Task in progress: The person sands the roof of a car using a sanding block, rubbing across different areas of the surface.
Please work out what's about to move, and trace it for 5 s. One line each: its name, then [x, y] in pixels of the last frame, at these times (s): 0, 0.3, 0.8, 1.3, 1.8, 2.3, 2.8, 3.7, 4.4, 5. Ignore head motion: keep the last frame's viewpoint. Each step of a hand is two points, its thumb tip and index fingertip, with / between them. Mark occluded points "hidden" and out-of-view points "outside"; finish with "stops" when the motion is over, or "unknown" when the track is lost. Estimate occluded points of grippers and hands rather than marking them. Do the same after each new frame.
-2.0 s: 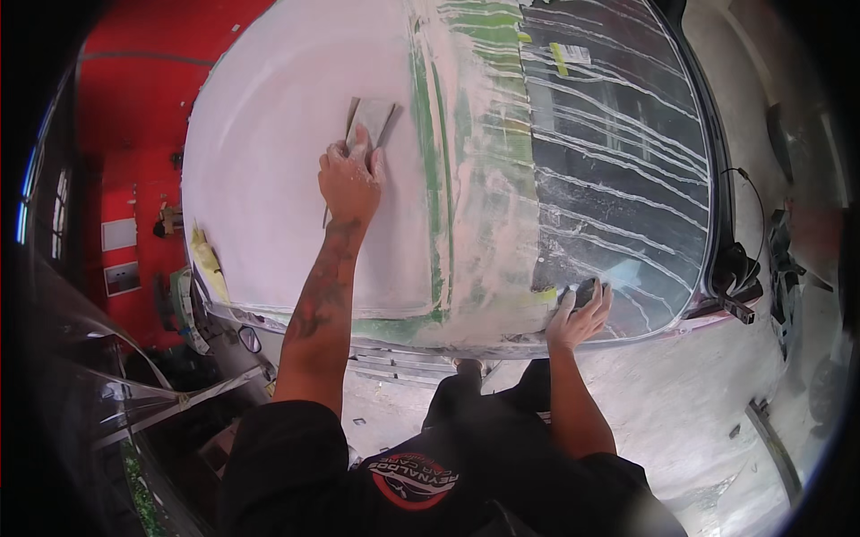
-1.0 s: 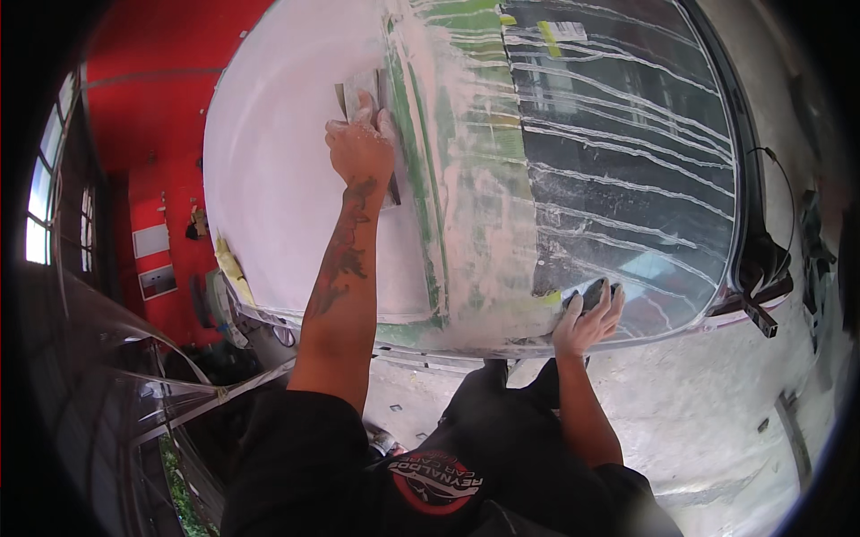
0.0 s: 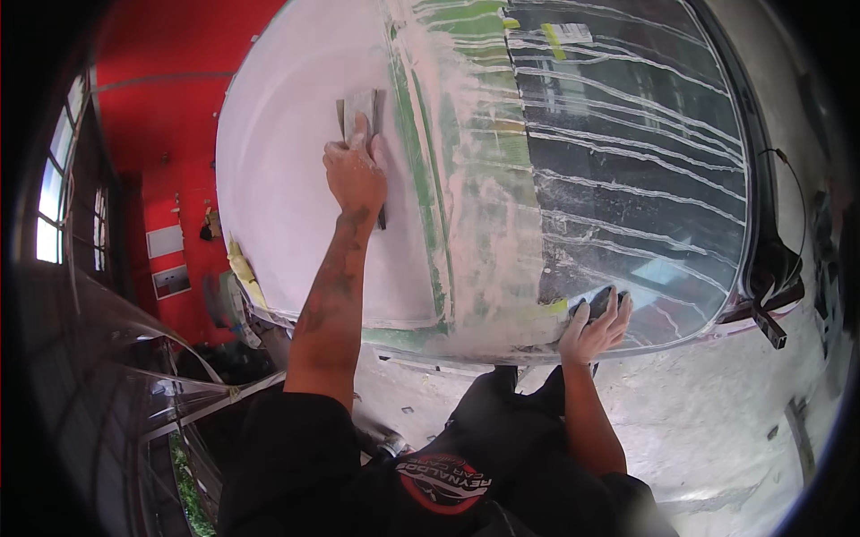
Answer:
long gray sanding block: [361, 156] [365, 148] [351, 90] [343, 113] [353, 145] [379, 156] [387, 183] [379, 177] [386, 193] [358, 123]
left hand: [377, 144]/[359, 118] [385, 136]/[366, 107] [370, 75]/[356, 57] [361, 103]/[345, 83] [375, 139]/[355, 114] [394, 140]/[374, 115] [405, 155]/[386, 130] [398, 160]/[379, 134] [407, 176]/[387, 148] [381, 110]/[365, 89]

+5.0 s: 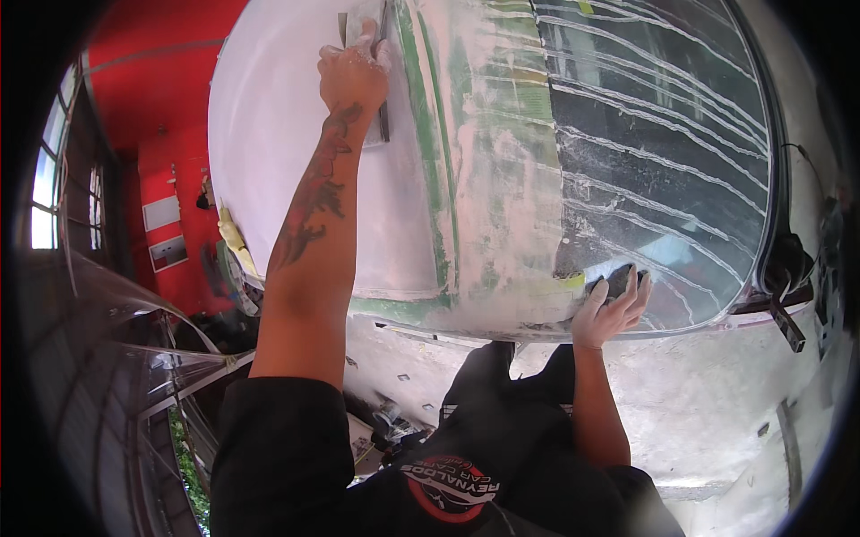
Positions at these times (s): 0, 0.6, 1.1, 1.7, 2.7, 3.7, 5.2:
long gray sanding block: [363, 72] [364, 158] [362, 163] [391, 196] [363, 139] [331, 61] [356, 145]
left hand: [388, 59]/[371, 38] [378, 160]/[365, 125] [374, 166]/[356, 142] [404, 205]/[396, 164] [375, 151]/[369, 112] [351, 61]/[341, 31] [368, 165]/[359, 128]

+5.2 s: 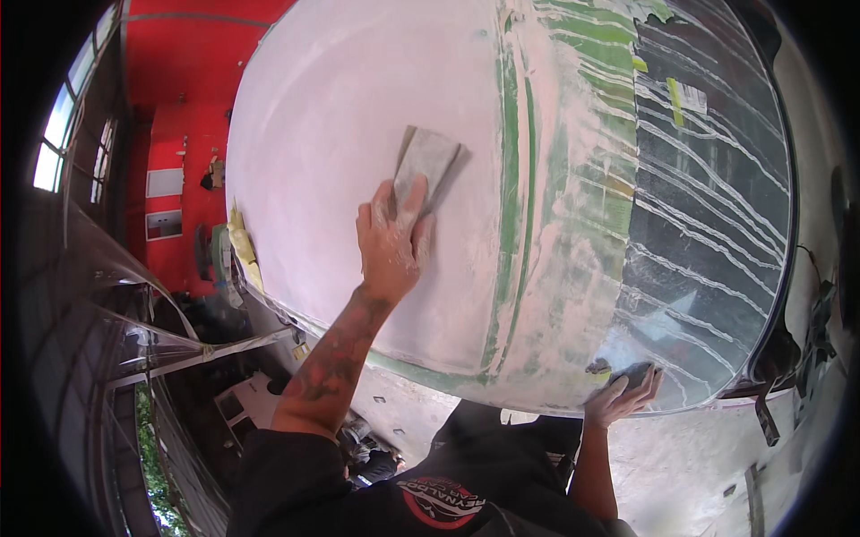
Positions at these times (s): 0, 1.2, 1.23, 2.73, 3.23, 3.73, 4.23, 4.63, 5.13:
long gray sanding block: [413, 196] [453, 155] [445, 152] [388, 206] [364, 206] [364, 225] [385, 224] [404, 270] [382, 246]
left hand: [419, 220]/[421, 180] [455, 123]/[441, 90] [458, 128]/[445, 93] [401, 205]/[392, 171] [377, 212]/[367, 181] [371, 240]/[367, 214] [390, 241]/[396, 216] [408, 282]/[418, 259] [382, 258]/[382, 232]
right hand: [627, 377]/[653, 367] [625, 377]/[652, 366] [625, 378]/[652, 367] [623, 374]/[651, 364] [628, 373]/[655, 362] [635, 372]/[661, 360] [640, 370]/[665, 358] stops

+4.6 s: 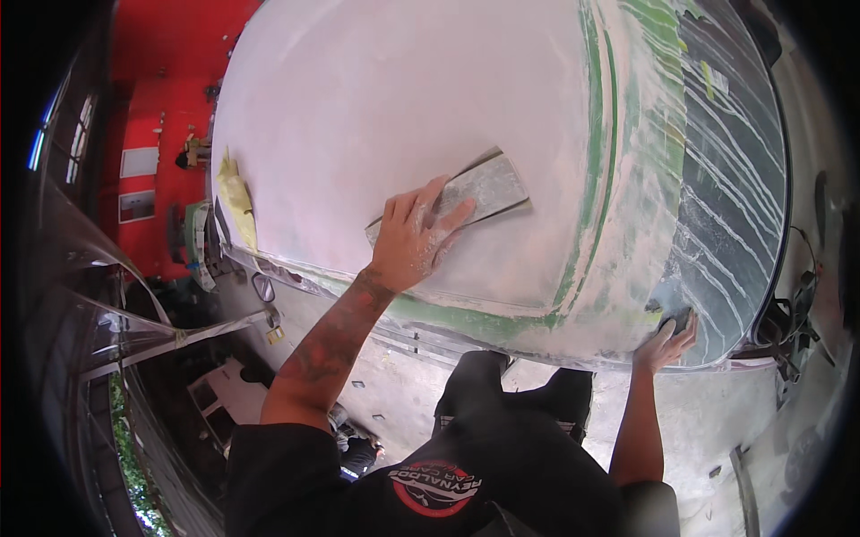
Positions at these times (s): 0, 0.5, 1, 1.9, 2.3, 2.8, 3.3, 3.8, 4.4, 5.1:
long gray sanding block: [447, 205] [422, 180] [377, 183] [335, 84] [325, 17] [342, 7] [349, 74] [355, 75] [381, 122] [343, 2]
left hand: [448, 221]/[469, 191] [416, 195]/[427, 161] [373, 196]/[375, 162] [334, 109]/[334, 79] [332, 31]/[334, 10] [345, 11]/outside [348, 79]/[355, 53] [360, 78]/[353, 53] [384, 134]/[381, 101] [352, 14]/[340, 3]

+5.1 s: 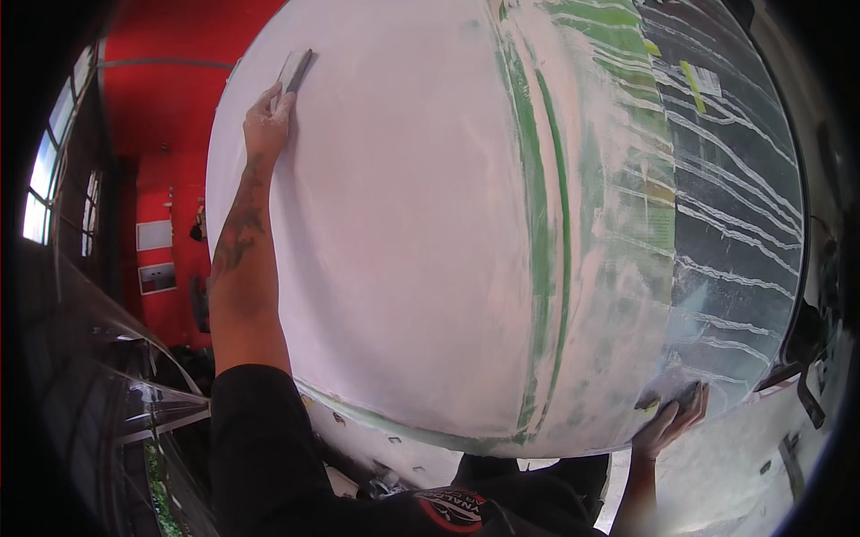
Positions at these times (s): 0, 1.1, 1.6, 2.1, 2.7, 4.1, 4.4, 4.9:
long gray sanding block: [282, 97] [274, 111] [299, 79] [314, 58] [383, 98] [409, 67] [369, 17] [390, 91]
left hand: [293, 109]/[281, 97] [289, 112]/[276, 103] [316, 82]/[301, 66] [334, 64]/[317, 51] [393, 108]/[380, 74] [435, 60]/[413, 35] [403, 10]/outside [412, 98]/[395, 58]

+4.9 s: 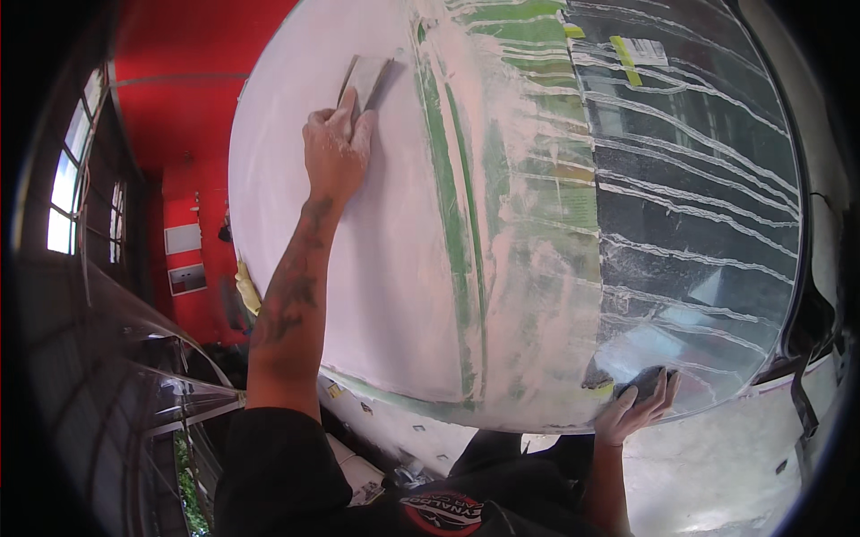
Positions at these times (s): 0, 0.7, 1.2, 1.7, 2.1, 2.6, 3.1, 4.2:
long gray sanding block: [349, 121] [335, 193] [335, 221] [331, 241] [296, 246] [291, 237] [320, 266] [307, 246]
left hand: [367, 124]/[350, 94] [360, 205]/[341, 178] [367, 232]/[348, 203] [365, 250]/[343, 222] [329, 249]/[310, 228] [317, 247]/[300, 226] [341, 272]/[323, 245] [300, 305]/[269, 292]
right hand: [634, 387]/[664, 371] [642, 377]/[672, 358] [649, 371]/[677, 352] [655, 366]/[683, 349] [654, 365]/[682, 347] [659, 362]/[687, 347] [407, 323]/[391, 289] [332, 267]/[313, 256]

